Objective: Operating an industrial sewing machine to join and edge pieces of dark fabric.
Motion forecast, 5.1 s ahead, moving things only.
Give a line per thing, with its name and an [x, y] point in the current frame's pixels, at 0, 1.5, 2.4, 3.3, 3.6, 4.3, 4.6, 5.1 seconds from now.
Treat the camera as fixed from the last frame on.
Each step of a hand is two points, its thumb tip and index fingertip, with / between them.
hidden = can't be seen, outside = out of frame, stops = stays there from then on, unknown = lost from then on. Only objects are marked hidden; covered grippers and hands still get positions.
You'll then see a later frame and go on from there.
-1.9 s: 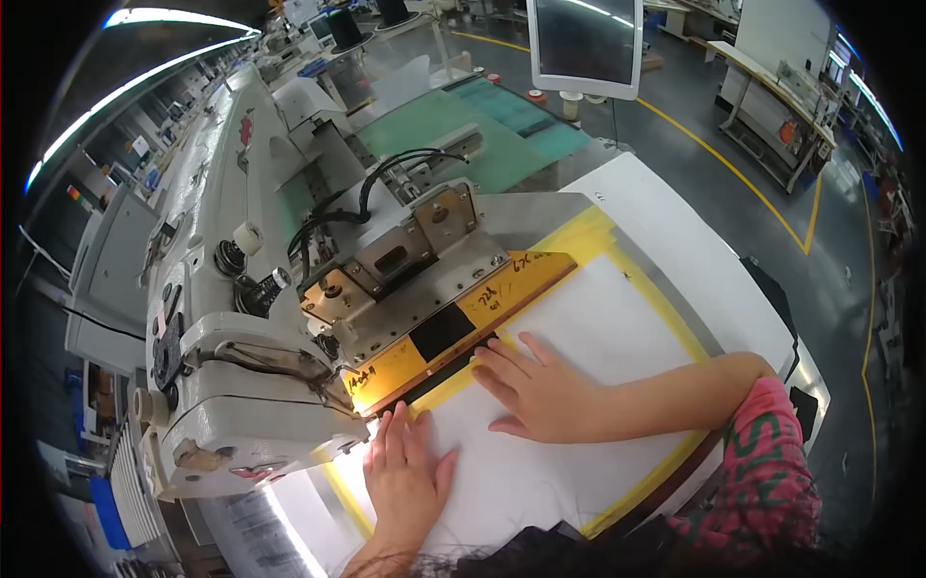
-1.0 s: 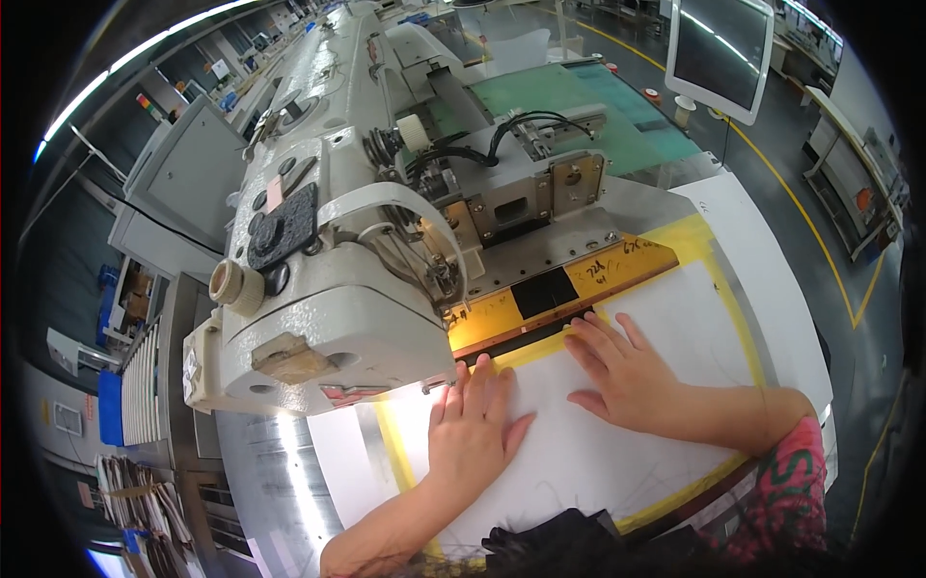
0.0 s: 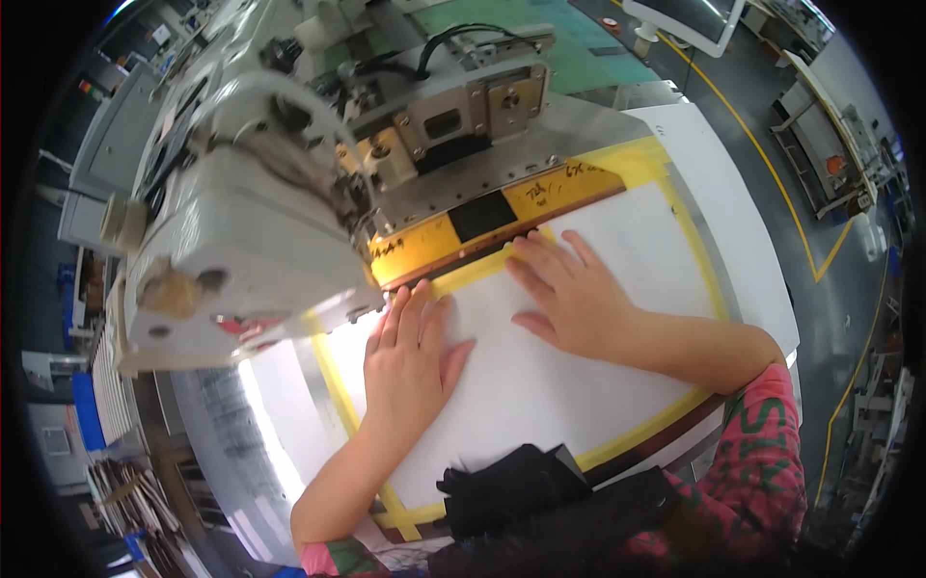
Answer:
black notched fabric piece: hidden [504, 411] [496, 336] [494, 333] [504, 353] [485, 332] stops
left hand: [459, 345]/[442, 300] [356, 544]/[441, 444] [424, 339]/[396, 332] [466, 358]/[436, 302] [467, 356]/[432, 301] [462, 354]/[427, 301] stops
right hand: [521, 318]/[515, 262] [539, 412]/[539, 404] [476, 291]/[482, 273] [463, 263]/[469, 246] [462, 327]/[436, 294] [485, 320]/[473, 271] stops

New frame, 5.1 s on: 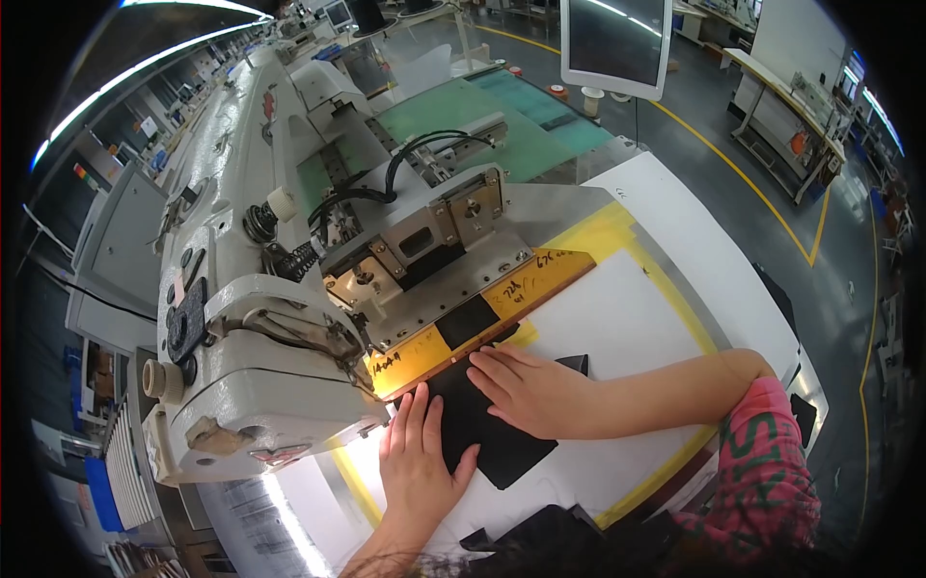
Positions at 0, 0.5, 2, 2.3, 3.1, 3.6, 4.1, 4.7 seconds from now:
black notched fabric piece: [489, 423] [485, 424] [482, 423] [484, 422] [480, 436] [473, 439] [489, 434] [452, 430]
left hand: [469, 450]/[435, 398] [480, 451]/[436, 402] [484, 451]/[435, 407] [483, 451]/[434, 407] [471, 463]/[426, 419] [465, 460]/[421, 421] [466, 447]/[430, 413] [533, 411]/[538, 388]
right hand: [492, 413]/[476, 370] [499, 410]/[480, 367] [503, 407]/[486, 364] [502, 409]/[483, 364] [496, 421]/[474, 377] [502, 421]/[481, 383] [555, 388]/[524, 373] [517, 352]/[507, 343]

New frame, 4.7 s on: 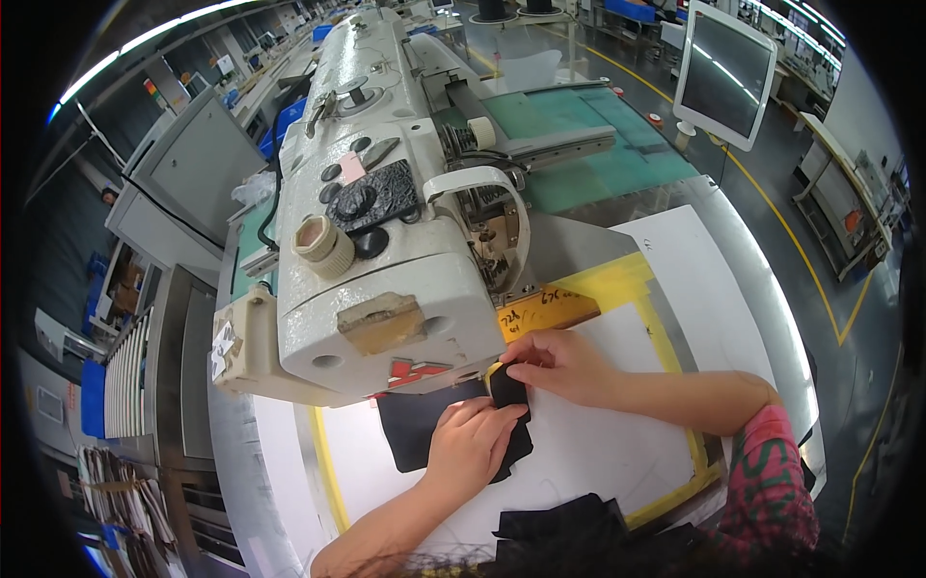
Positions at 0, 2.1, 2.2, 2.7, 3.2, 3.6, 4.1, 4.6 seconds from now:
left hand: [510, 425]/[519, 406] [505, 418]/[493, 376] [505, 419]/[494, 377] [517, 428]/[495, 379] [517, 427]/[495, 379] [518, 427]/[495, 378] [515, 428]/[495, 379] [517, 421]/[496, 371]
right hand: [509, 370]/[503, 360] [520, 362]/[516, 351] [526, 381]/[514, 370] [528, 387]/[512, 368] [527, 387]/[513, 368] [526, 389]/[514, 368] [524, 387]/[514, 367] [526, 376]/[521, 367]

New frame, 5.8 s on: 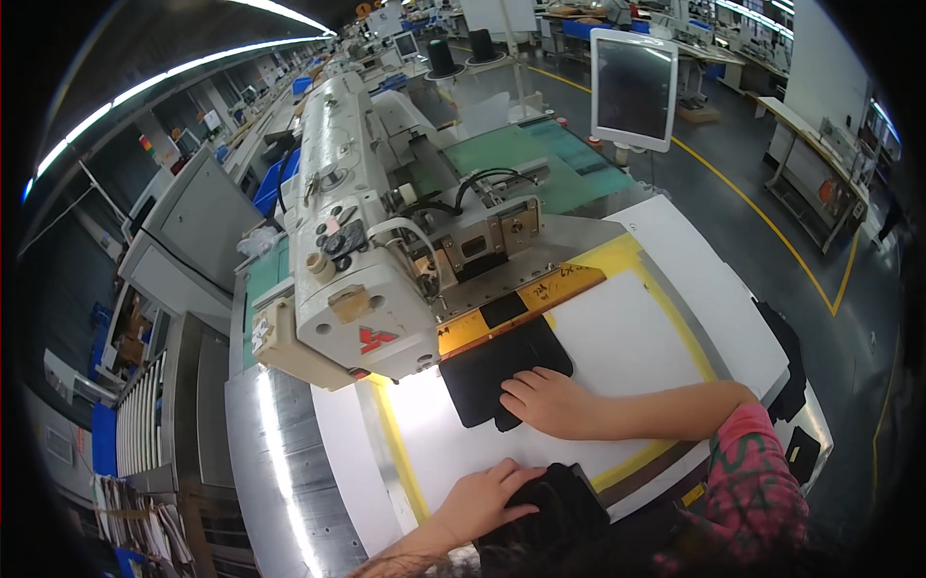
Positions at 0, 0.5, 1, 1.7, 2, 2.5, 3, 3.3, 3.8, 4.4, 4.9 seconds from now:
dark rounded fabric panel: hidden [640, 353] [797, 421] [743, 437] [743, 437] hidden hidden hidden hidden hidden hidden
black notched fabric piece: [499, 373] [625, 387] hidden hidden hidden hidden hidden hidden hidden hidden hidden
dark rounded fabric panel: hidden hidden hidden hidden hidden outside outside outside [418, 474] [394, 450] [406, 422]
stack of black fabric pieces: [553, 513] [535, 501] [512, 483] [526, 493] [534, 512] [542, 513] stops
left hand: [536, 506]/[540, 470] [513, 484]/[512, 454] [484, 459]/[481, 430] [495, 468]/[495, 442] [513, 482]/[515, 454] [296, 564]/[288, 559] outside outside [390, 434]/[386, 430] [385, 414]/[377, 405] [371, 386]/[365, 375]
right hand: [525, 411]/[507, 397] [689, 357]/[685, 333] [840, 372]/[839, 371] [711, 455]/[715, 453] [797, 376]/[784, 374] [558, 437]/[558, 437] [545, 445]/[546, 445] [541, 446]/[543, 447] [465, 438]/[425, 423] [453, 434]/[437, 431] [470, 410]/[450, 400]

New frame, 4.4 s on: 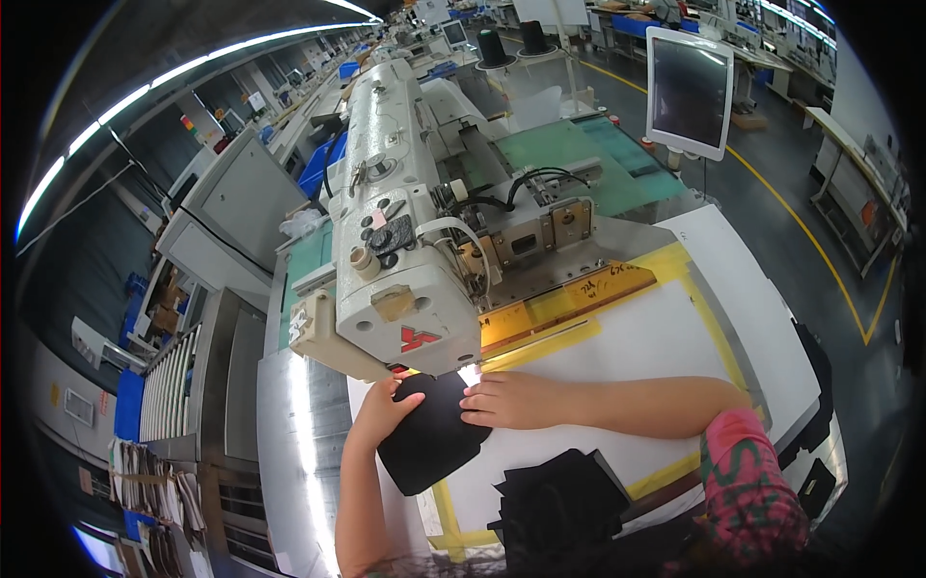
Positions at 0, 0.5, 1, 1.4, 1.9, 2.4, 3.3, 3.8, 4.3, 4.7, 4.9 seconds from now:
dark rounded fabric panel: [430, 431] [443, 403] [529, 348] [533, 340] stops
left hand: [422, 393]/[415, 384] [409, 364]/[403, 354] [534, 418]/[528, 373] [540, 412]/[526, 365] [535, 413]/[519, 369] [530, 412]/[516, 370] [534, 411]/[518, 371] [537, 411]/[523, 371] [536, 414]/[524, 373] [537, 400]/[522, 361] [525, 442]/[510, 422]
right hand: [488, 417]/[472, 413] [506, 394]/[487, 383] [570, 384]/[566, 336] [571, 386]/[570, 337] [573, 386]/[573, 340] [569, 395]/[571, 346] [574, 394]/[574, 344] [578, 392]/[577, 345] [579, 394]/[580, 346] [582, 384]/[578, 339] [583, 384]/[574, 358]

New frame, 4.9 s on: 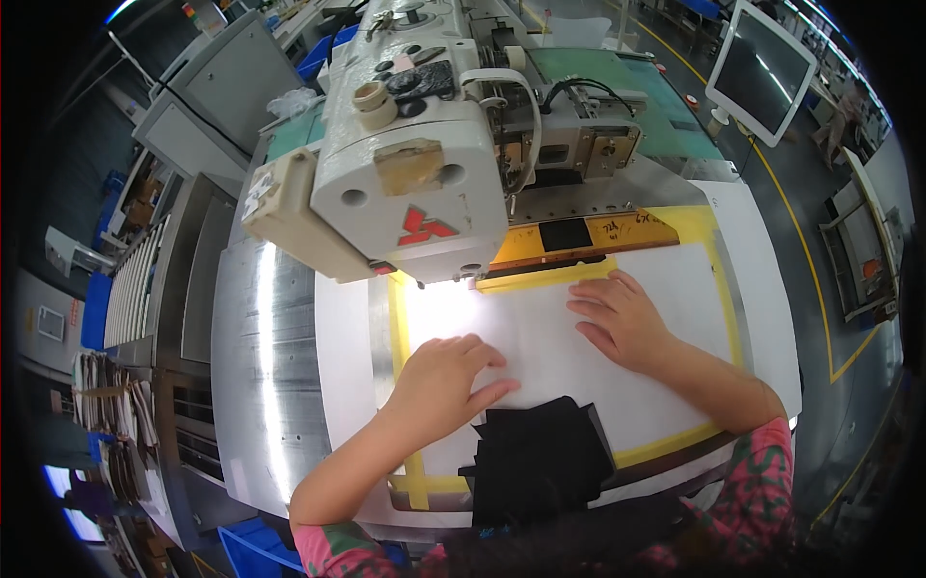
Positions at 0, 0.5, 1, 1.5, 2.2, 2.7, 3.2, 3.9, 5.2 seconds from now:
black notched fabric piece: [535, 455] [530, 462] [583, 415] [639, 289] [555, 328] [562, 349] [551, 345] [551, 344] [531, 340]
stack of black fabric pieces: [538, 467] [538, 467] [538, 467] [563, 480] [561, 465] stops
left hand: [507, 384]/[493, 358] [474, 470]/[499, 402] [527, 428]/[538, 387] [519, 453]/[493, 428] [504, 324]/[491, 321] [508, 357]/[498, 322] [511, 353]/[505, 315] [511, 354]/[507, 303] [509, 347]/[501, 297]
right hand: [579, 331]/[576, 299] [534, 477]/[546, 446] [618, 341]/[605, 347] [664, 236]/[636, 241] [615, 309]/[605, 297] [587, 289]/[582, 253] [519, 281]/[528, 274] [522, 279]/[535, 267] [546, 328]/[549, 286]

